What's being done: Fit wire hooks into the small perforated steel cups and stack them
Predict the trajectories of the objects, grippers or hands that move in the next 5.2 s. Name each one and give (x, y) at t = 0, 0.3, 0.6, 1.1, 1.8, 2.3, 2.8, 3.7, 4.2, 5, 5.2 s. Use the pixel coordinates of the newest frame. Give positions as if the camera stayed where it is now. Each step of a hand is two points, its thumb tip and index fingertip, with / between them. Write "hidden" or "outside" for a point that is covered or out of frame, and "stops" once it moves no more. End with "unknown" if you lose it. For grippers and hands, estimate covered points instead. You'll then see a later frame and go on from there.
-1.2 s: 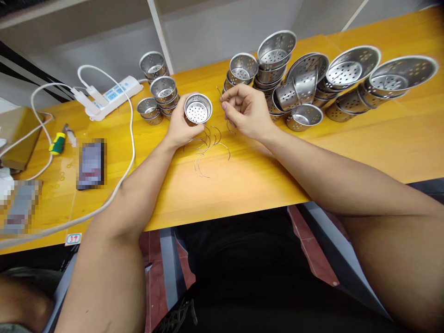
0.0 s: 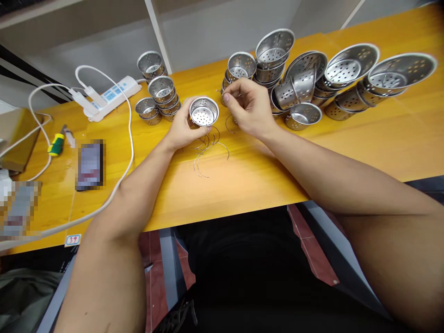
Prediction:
small perforated steel cup: (203, 112) (204, 111) (208, 112) (211, 114) (211, 114) (210, 116) (208, 115) (206, 114) (202, 111) (212, 115) (233, 101)
curved wire hook: (226, 105) (224, 105) (224, 105) (222, 106) (221, 106) (215, 109) (215, 113) (213, 114) (212, 106) hidden hidden
left hand: (208, 133)/(203, 99) (208, 132)/(203, 101) (213, 135)/(208, 103) (219, 136)/(209, 102) (220, 140)/(210, 103) (218, 136)/(213, 107) (217, 136)/(212, 107) (217, 131)/(210, 104) (212, 128)/(202, 99) (221, 132)/(210, 100) (221, 133)/(211, 97)
right hand: (222, 96)/(221, 100) (213, 106)/(214, 105) (210, 106)/(216, 110) (210, 104)/(215, 108) (209, 107)/(216, 109) (210, 101)/(214, 110) (214, 117)/(221, 112) (211, 117)/(215, 112) (215, 114)/(206, 102) (208, 130)/(204, 97) (229, 117)/(220, 85)

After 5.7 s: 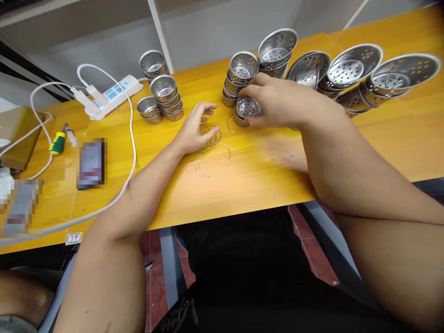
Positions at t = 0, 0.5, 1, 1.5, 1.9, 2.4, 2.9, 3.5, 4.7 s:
small perforated steel cup: (243, 104) (248, 108) (250, 101) (250, 101) (245, 107) (230, 126) (244, 104) (250, 102) (250, 102)
small perforated steel cup: (164, 89) (164, 89) (164, 89) (164, 89) (164, 89) (164, 89) (165, 89) (167, 87) (202, 104)
small perforated steel cup: (243, 121) (243, 121) (243, 121) (243, 121) (243, 121) (228, 140) (242, 120) hidden hidden
left hand: (215, 131)/(216, 109) (215, 130)/(216, 113) (207, 117)/(203, 102) (192, 105)/(176, 81) (193, 109)/(179, 84) (185, 104)/(159, 75) (177, 93)/(157, 79) (183, 91)/(152, 68) (211, 120)/(194, 87)

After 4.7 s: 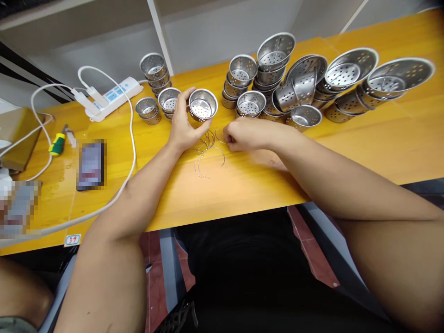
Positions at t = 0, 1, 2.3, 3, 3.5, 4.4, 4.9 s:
small perforated steel cup: (203, 105) (201, 104) (201, 105) (196, 102) (197, 103) (191, 105) (192, 101)
curved wire hook: hidden hidden hidden hidden (210, 141) (205, 134) (228, 97)
left hand: (211, 122)/(195, 89) (208, 121)/(191, 89) (210, 119)/(193, 90) (205, 117)/(187, 87) (205, 118)/(188, 88) (205, 119)/(185, 92) (201, 118)/(181, 85)
right hand: (235, 143)/(232, 147) (233, 140)/(229, 140) (205, 146)/(203, 143) (210, 142)/(209, 145) (215, 142)/(214, 145) (212, 136)/(207, 136) (226, 90)/(223, 92)

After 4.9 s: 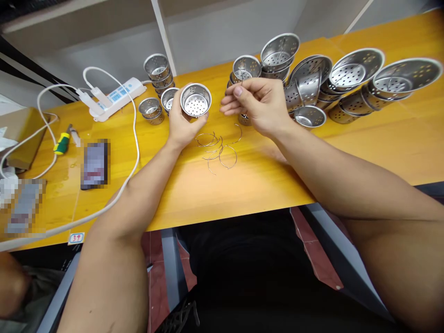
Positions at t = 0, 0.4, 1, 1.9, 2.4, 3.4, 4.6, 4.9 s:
small perforated steel cup: (196, 101) (201, 107) (213, 113) (219, 116) (214, 117) (214, 116) (214, 112) (212, 112)
curved wire hook: (232, 97) (234, 99) (231, 102) (229, 103) (224, 117) (223, 113) (222, 109) (219, 110)
left hand: (204, 119)/(185, 86) (209, 124)/(198, 96) (220, 130)/(208, 100) (230, 143)/(216, 103) (225, 135)/(217, 108) (223, 134)/(216, 104) (221, 129)/(210, 97) (220, 131)/(210, 97)
right hand: (231, 90)/(227, 93) (229, 90)/(228, 96) (225, 97)/(223, 100) (223, 95)/(223, 102) (219, 118)/(223, 113) (219, 120)/(223, 111) (220, 115)/(212, 116) (218, 116)/(211, 119)

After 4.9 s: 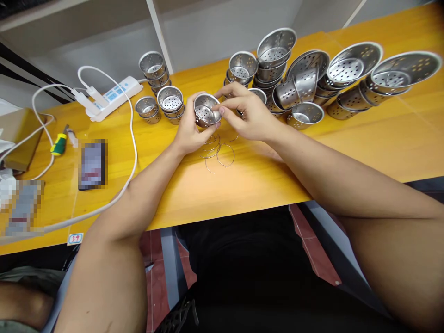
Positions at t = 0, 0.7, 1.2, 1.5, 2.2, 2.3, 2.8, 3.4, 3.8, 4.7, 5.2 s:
small perforated steel cup: (207, 110) (229, 95) (254, 93) (253, 96) stops
small perforated steel cup: (170, 100) (170, 100) (170, 100) (170, 100) (172, 99) (172, 99) (201, 107) (201, 111) (203, 113) (202, 111) (200, 109)
left hand: (217, 129)/(205, 95) (221, 133)/(209, 94) (214, 126)/(207, 95) (210, 118)/(199, 89) (184, 103)/(159, 82) (184, 102)/(159, 80) (208, 117)/(194, 92) (204, 110)/(202, 104) (206, 106)/(202, 106) (202, 107)/(201, 106) (201, 109)/(197, 102)
right hand: (213, 115)/(206, 117) (224, 116)/(217, 76) (248, 112)/(249, 81) (250, 114)/(251, 81) (224, 122)/(220, 118) (221, 129)/(218, 124) (232, 143)/(222, 142) (222, 137)/(211, 136) (224, 160)/(209, 140) (213, 153)/(205, 148) (212, 147)/(213, 150)

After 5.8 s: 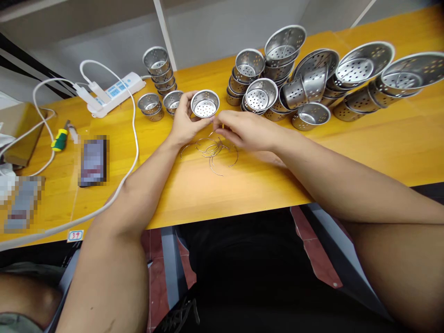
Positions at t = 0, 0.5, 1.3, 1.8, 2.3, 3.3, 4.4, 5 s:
small perforated steel cup: (205, 105) (204, 104) (200, 105) (211, 108) (218, 112) (213, 113) (212, 109) (212, 108)
curved wire hook: (211, 134) (231, 113) (228, 106) (232, 103) (229, 105) hidden (225, 107) (218, 111)
left hand: (214, 121)/(200, 95) (216, 119)/(199, 92) (215, 121)/(196, 88) (216, 127)/(206, 94) (228, 142)/(217, 97) (221, 133)/(216, 99) (218, 129)/(212, 94) (218, 129)/(212, 91)
right hand: (218, 132)/(215, 133) (221, 107)/(215, 99) (223, 106)/(220, 104) (222, 100)/(227, 103) (219, 105)/(230, 107) unknown

